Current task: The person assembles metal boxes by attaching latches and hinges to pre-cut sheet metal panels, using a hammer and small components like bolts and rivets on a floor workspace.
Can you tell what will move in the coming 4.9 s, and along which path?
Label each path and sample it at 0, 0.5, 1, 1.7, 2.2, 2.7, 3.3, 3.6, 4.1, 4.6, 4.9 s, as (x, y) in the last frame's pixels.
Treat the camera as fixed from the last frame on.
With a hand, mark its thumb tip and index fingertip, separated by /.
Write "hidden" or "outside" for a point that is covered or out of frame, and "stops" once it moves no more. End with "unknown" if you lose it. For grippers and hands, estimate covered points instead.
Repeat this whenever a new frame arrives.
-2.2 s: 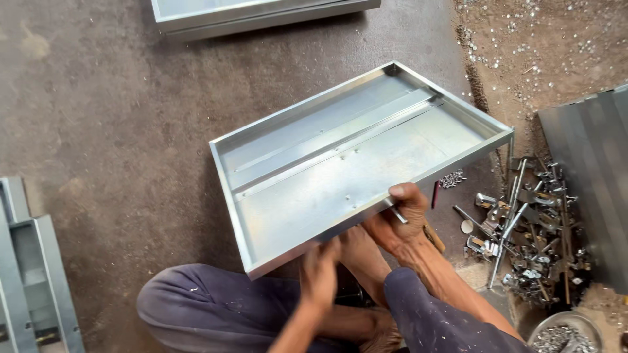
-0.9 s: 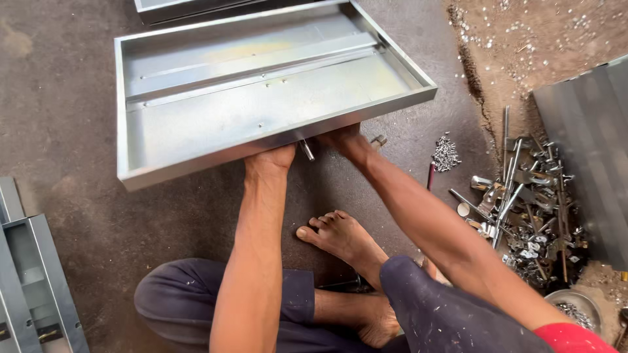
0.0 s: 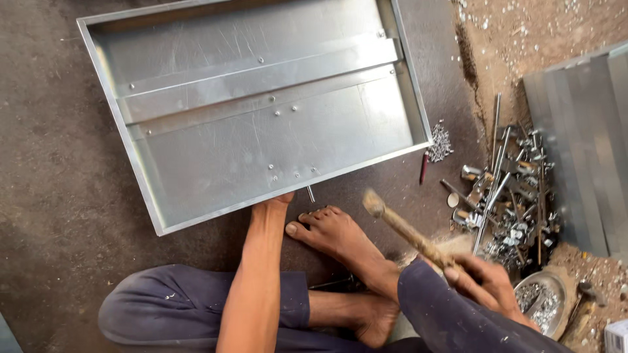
shallow metal tray panel with fitted latch: (260, 103) (264, 101) (261, 100) (269, 94) (306, 90) (305, 88) (301, 87) (309, 90) (341, 98) (339, 96) (337, 89)
wooden-handled hammer: (407, 231) (361, 136) (352, 135) (382, 186) (439, 100) (445, 92) (431, 96) (415, 96) (374, 134) (569, 173) (604, 200)
left hand: (257, 147)/(273, 140) (263, 145)/(279, 140) (265, 145)/(279, 140) (271, 142)/(285, 139) (293, 151)/(306, 149) (304, 149)/(314, 148) (294, 168)/(314, 157) (318, 174)/(344, 125) (307, 163)/(350, 128) (305, 162)/(349, 125) (301, 163)/(345, 125)
right hand: (305, 232)/(294, 227) (310, 230)/(296, 223) (309, 229)/(298, 222) (313, 231)/(294, 227) (416, 168)/(433, 162) (426, 152)/(442, 155) (415, 151)/(431, 150) (418, 159)/(425, 163) (394, 181)/(398, 201) (429, 186)/(421, 194) (449, 193)/(435, 197)

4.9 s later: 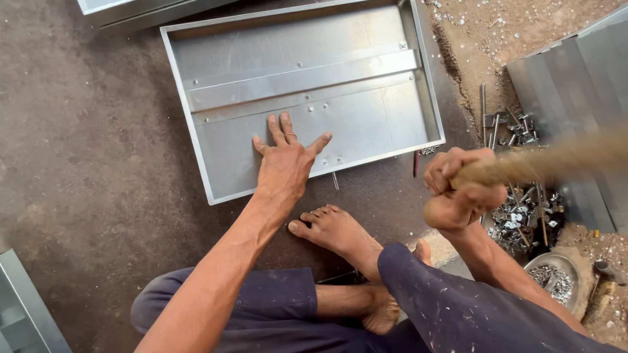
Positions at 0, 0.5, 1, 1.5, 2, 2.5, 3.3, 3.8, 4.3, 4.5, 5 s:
shallow metal tray panel with fitted latch: (302, 96) (287, 14) outside outside outside outside outside outside outside outside outside
wooden-handled hammer: (545, 165) (388, 188) (377, 157) (391, 165) stops
left hand: (294, 170)/(330, 132) (284, 111)/(299, 92) unknown
right hand: (423, 181)/(415, 188) (409, 218)/(419, 220) (376, 160)/(376, 149) (319, 208)/(310, 203) (309, 216)/(306, 208) (308, 214)/(300, 207) (314, 222)/(306, 217) (318, 223)/(305, 217) unknown

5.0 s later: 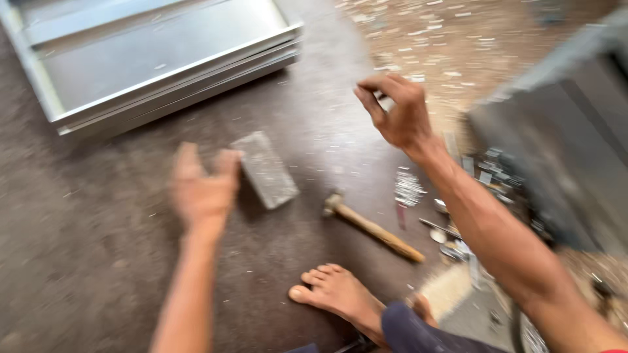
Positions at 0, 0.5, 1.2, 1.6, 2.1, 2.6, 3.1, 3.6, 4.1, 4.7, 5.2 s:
wooden-handled hammer: (373, 228) (373, 228) (373, 228) (373, 228) (373, 228) (373, 228) (373, 228) (387, 217) (442, 236) (458, 261) (461, 266)
grey rectangular anvil block: (265, 170) (292, 203) (330, 273) (305, 254) (308, 256) hidden hidden hidden hidden hidden hidden
sheet metal panel without latch: hidden outside (323, 120) (267, 205) (265, 192) (254, 206) (260, 202) stops
left hand: (227, 152)/(181, 144) (293, 231)/(275, 182) (285, 234)/(283, 215) (231, 278)/(245, 252) (237, 267)/(238, 256) (263, 289)/(260, 280) (405, 257)/(400, 245) (403, 252)/(402, 228) (399, 232)/(398, 230) (404, 225)/(395, 224) (450, 237)/(448, 231)
right hand: (368, 82)/(369, 82) outside (441, 258)/(438, 240) (328, 273)/(317, 247) (327, 267)/(329, 216) (380, 215)/(380, 212) (458, 252)/(463, 239) (408, 234)/(409, 214) (475, 264)/(465, 251) (479, 283)/(474, 268) (512, 255)/(508, 251)

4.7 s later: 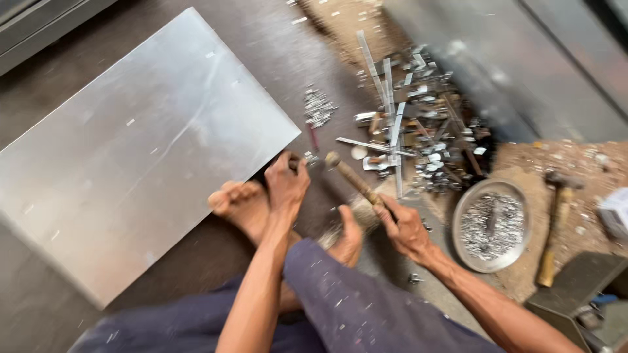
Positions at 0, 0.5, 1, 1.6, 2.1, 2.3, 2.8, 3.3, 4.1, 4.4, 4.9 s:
steel latch bolt with hasp: hidden hidden hidden hidden (387, 116) (304, 75) (228, 138) (221, 145) (221, 230) (217, 230) (201, 197)
small steel bolt guide bracket: hidden hidden hidden hidden (179, 183) (179, 183) (178, 190) (179, 187) (224, 245) (226, 248) (200, 224)
small steel bolt guide bracket: hidden hidden hidden hidden (179, 176) (179, 176) (179, 176) (179, 176) (166, 182) (172, 189) (197, 180)
small steel latch catch: hidden hidden hidden hidden hidden (97, 238) (54, 212) stops
left hand: (304, 160)/(297, 160) (351, 166)/(351, 161) (366, 178)/(366, 180) (322, 164)/(330, 160) (154, 179)/(145, 168) (158, 201)/(148, 191) (189, 191)/(179, 184) (182, 188)/(175, 184) (167, 189)/(158, 173) (162, 197)/(163, 184) (141, 215)/(129, 201)
right hand: (376, 208)/(375, 194) (415, 177)/(418, 173) (423, 186)/(418, 179) (416, 125)/(412, 104) (398, 110)/(400, 110) (322, 94)/(328, 106) (239, 161)/(241, 165) (234, 164)/(232, 171) (232, 215)/(240, 225) (228, 219)/(245, 231) (222, 191)/(223, 204)

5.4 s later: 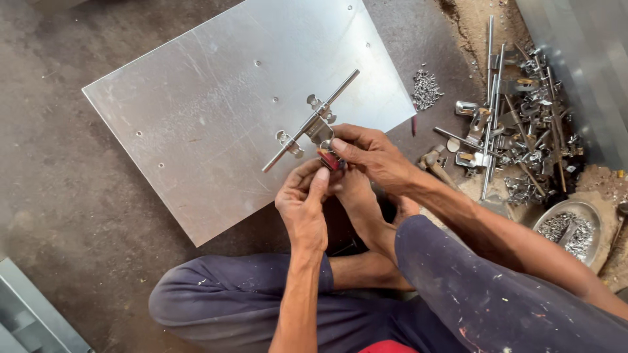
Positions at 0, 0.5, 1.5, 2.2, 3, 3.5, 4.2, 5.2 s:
steel latch bolt with hasp: (313, 122) (304, 139) (303, 151) stops
small steel bolt guide bracket: (289, 144) (283, 165) (308, 167) (301, 169) stops
small steel bolt guide bracket: (321, 108) (309, 127) (291, 143) (279, 115) (279, 112) (275, 114) stops
small steel latch catch: (328, 163) (318, 177) hidden hidden hidden hidden hidden hidden
short red marking pen: (413, 126) (413, 126) (413, 126) (413, 126) (441, 99) (322, 164) (311, 173) (292, 105)
left hand: (322, 173)/(322, 162) (318, 178)/(321, 170) (296, 173)/(290, 162) (276, 115)/(262, 109) (309, 163)/(277, 106) stops
right hand: (336, 144)/(321, 141) (332, 155)/(317, 156) (335, 151)/(304, 141) (331, 157)/(302, 142) (430, 107)/(435, 97) (324, 169)/(319, 157) (309, 179)/(304, 168) (289, 110)/(287, 101)

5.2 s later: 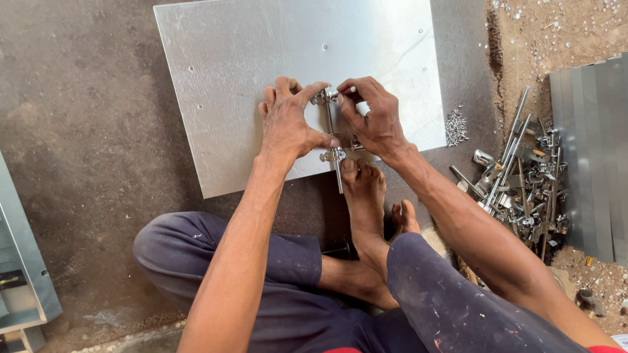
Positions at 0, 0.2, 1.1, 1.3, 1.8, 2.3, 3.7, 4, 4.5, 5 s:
sheet metal panel without latch: (304, 88) (304, 88) (304, 88) (304, 88) (304, 88) (304, 88) (304, 88) (304, 88) (304, 88) (320, 82)
steel latch bolt with hasp: (334, 140) (334, 139) (332, 141) (333, 141) (319, 142) (334, 142) (282, 200) (301, 190) (314, 212) (314, 212)
small steel bolt guide bracket: (325, 96) (325, 95) (322, 97) (325, 95) (325, 95) (325, 95) (337, 188) (333, 185) (335, 193) (335, 193)
small steel latch catch: hidden hidden hidden hidden (357, 140) (366, 136) (392, 172) (414, 160) (407, 169) (407, 169)
short red marking pen: (347, 92) (346, 90) (390, 121) (387, 140) (382, 136) (388, 148) (404, 168) (400, 167) (397, 175) (397, 175)
left hand: (336, 153)/(326, 88) (336, 153)/(326, 88) (335, 152)/(320, 86) (339, 149)/(320, 78) (295, 134)/(296, 134) (358, 150)/(360, 133) (318, 216)/(335, 186) (327, 211)/(329, 195) (318, 227)/(314, 227) (249, 142)/(255, 140)
right hand: (341, 97)/(341, 88) (341, 96)/(342, 86) (389, 119)/(383, 118) (387, 138)/(378, 142) (365, 149)/(366, 138) (376, 154)/(377, 141) (395, 170)/(399, 165) (412, 169)/(418, 162) (411, 160)/(401, 161) (458, 122)/(446, 135)

